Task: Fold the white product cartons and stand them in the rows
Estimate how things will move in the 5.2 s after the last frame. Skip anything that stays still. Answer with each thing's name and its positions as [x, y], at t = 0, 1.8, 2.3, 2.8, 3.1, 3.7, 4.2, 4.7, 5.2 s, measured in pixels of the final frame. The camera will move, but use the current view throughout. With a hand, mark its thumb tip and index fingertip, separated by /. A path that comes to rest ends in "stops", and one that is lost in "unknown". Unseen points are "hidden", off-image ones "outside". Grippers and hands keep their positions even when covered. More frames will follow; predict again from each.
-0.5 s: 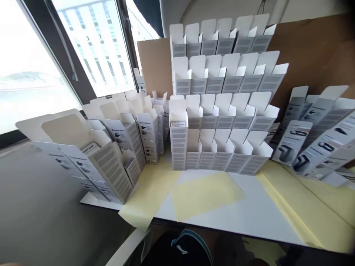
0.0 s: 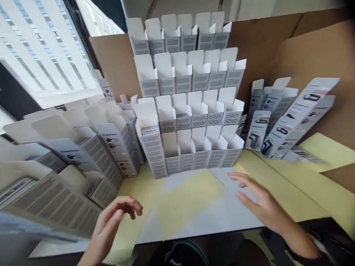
white SilverCrest product carton: [42, 207] hidden hidden [178, 171] [179, 173] stops
yellow sticker backing sheet: [187, 199] [187, 199] [188, 200] [222, 228] [239, 239] [222, 242] [218, 231] [212, 237] [206, 232]
right hand: [237, 192]/[229, 179] [237, 205]/[233, 196] [198, 233]/[193, 206] [245, 231]/[233, 234] [252, 237]/[248, 240] outside/[237, 257] [233, 230]/[241, 249] [223, 227]/[233, 247] [218, 222]/[230, 239]

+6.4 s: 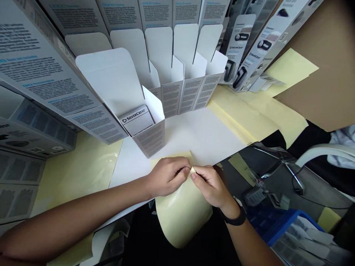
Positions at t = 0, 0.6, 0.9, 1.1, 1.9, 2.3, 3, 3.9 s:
yellow sticker backing sheet: [181, 201] [181, 202] [181, 201] [181, 199] [179, 197] [189, 187] [208, 162] [211, 156]
small round clear sticker: hidden hidden hidden hidden hidden [182, 155] [189, 160] [191, 172]
left hand: [188, 168]/[186, 177] [189, 168]/[184, 176] [189, 168]/[184, 176] [190, 167]/[183, 176] [190, 165]/[179, 175] [182, 154]/[175, 168] [186, 153]/[181, 166] [187, 165]/[185, 175]
right hand: [189, 173]/[204, 183] [189, 174]/[204, 183] [188, 174]/[204, 183] [188, 175]/[204, 183] [190, 177]/[203, 183] [200, 168]/[214, 177] [201, 142]/[199, 132] [195, 170]/[196, 177]

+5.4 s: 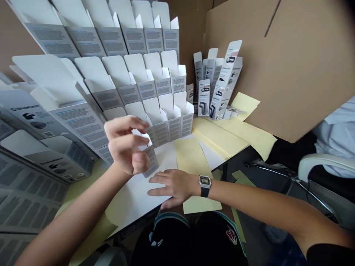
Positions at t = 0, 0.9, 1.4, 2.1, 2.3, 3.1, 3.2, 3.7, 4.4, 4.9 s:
white SilverCrest product carton: [149, 157] [149, 157] [149, 157] [149, 157] [149, 157] [175, 159] [178, 159] [176, 158] stops
small round clear sticker: hidden hidden hidden [149, 213] hidden hidden hidden [190, 172] [179, 177] hidden
left hand: [156, 146]/[155, 142] [131, 139]/[140, 147] [124, 179]/[125, 175] [132, 195]/[126, 172] [149, 187]/[128, 158] [177, 172]/[165, 147] [178, 169]/[167, 146] [181, 181]/[185, 164] stops
right hand: [157, 212]/[149, 194] [133, 264]/[118, 237] outside/[122, 247] [148, 213]/[139, 202] [155, 183]/[149, 181] [196, 185]/[182, 169] [196, 180]/[185, 165] [193, 174]/[190, 171] [181, 175]/[184, 179] [180, 182]/[182, 180]

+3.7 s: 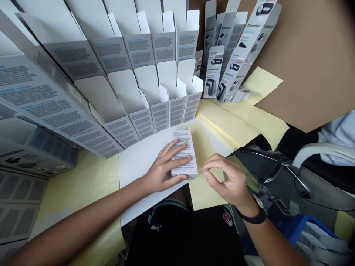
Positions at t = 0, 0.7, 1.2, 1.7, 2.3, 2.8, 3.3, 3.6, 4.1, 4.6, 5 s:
small round clear sticker: [201, 171] [185, 174] hidden hidden hidden hidden hidden hidden hidden hidden hidden
right hand: [204, 172]/[202, 170] [189, 172]/[191, 177] [187, 181]/[189, 178] [184, 172]/[187, 177] [188, 171]/[184, 174] [189, 171]/[182, 170] [190, 171]/[178, 161] [187, 171]/[176, 163] [187, 171]/[177, 159] [182, 165]/[181, 160] [191, 161]/[187, 152]

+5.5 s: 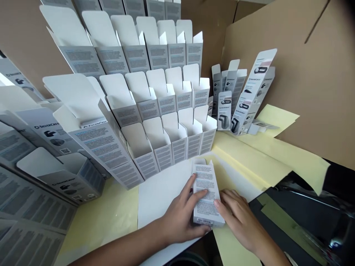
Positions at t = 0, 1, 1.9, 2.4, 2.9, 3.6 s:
white SilverCrest product carton: [206, 194] [228, 153] [136, 122] [134, 123] [135, 127] [132, 128]
left hand: [209, 233]/[206, 190] [216, 251]/[219, 212] [210, 242]/[215, 211] unknown
right hand: [214, 199]/[212, 203] [219, 181]/[223, 151] [142, 145]/[138, 123] [140, 145]/[136, 116] [142, 147]/[135, 120] [140, 152]/[140, 116]

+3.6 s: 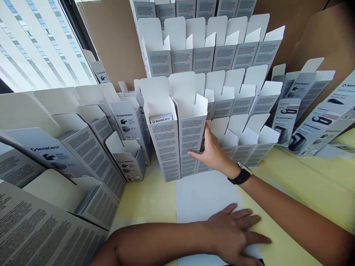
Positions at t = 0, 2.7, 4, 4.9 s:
white SilverCrest product carton: [191, 127] [184, 127] stops
yellow sticker backing sheet: [272, 220] [272, 220] [266, 265] outside
right hand: [190, 151]/[201, 117] [267, 219]/[260, 202] outside outside

